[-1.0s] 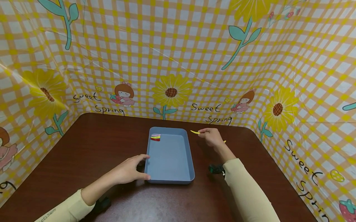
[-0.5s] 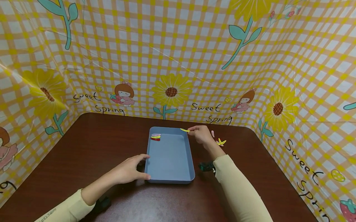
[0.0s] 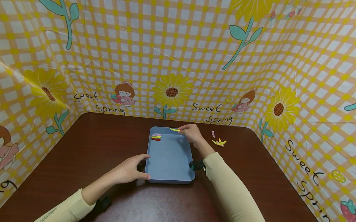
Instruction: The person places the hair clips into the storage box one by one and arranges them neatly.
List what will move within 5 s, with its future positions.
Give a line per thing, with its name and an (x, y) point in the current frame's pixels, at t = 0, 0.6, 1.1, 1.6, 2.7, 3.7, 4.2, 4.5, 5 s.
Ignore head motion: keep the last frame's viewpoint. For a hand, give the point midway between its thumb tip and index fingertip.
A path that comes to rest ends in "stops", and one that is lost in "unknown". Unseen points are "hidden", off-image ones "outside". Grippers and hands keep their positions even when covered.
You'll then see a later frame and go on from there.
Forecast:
yellow hair clip: (175, 129) (166, 132) (159, 136) (156, 139) stops
right hand: (188, 131) (179, 133) (173, 136) (170, 139) (169, 141) (170, 139) (179, 135) (186, 133) (196, 133)

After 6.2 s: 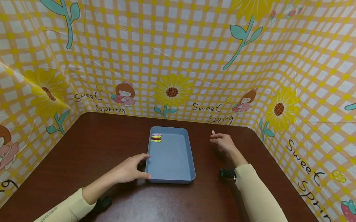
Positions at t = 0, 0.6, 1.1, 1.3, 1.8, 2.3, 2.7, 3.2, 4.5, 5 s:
yellow hair clip: (216, 142) (216, 142) (216, 142) (216, 143) (216, 143) (215, 144) (216, 144) (215, 144) (211, 141) (207, 138)
right hand: (219, 137) (224, 140) (226, 142) (226, 142) (226, 143) (225, 144) (226, 145) (226, 145) (223, 141) (219, 138)

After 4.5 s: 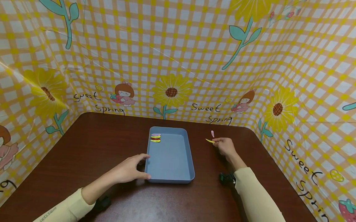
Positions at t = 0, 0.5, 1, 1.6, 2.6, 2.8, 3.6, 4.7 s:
yellow hair clip: (210, 141) (206, 138) (201, 135) (194, 132) (180, 131) (177, 131) (167, 133) (156, 141)
right hand: (222, 141) (218, 138) (213, 135) (205, 133) (192, 131) (189, 131) (180, 133) (169, 140)

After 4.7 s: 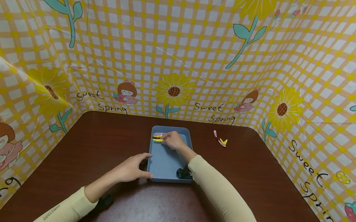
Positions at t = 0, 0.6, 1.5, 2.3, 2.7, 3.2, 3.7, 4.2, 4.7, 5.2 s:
right hand: (172, 140) (170, 141) (172, 139) (184, 132) (191, 131) (203, 131) (213, 132) (222, 133) (228, 136) (231, 139)

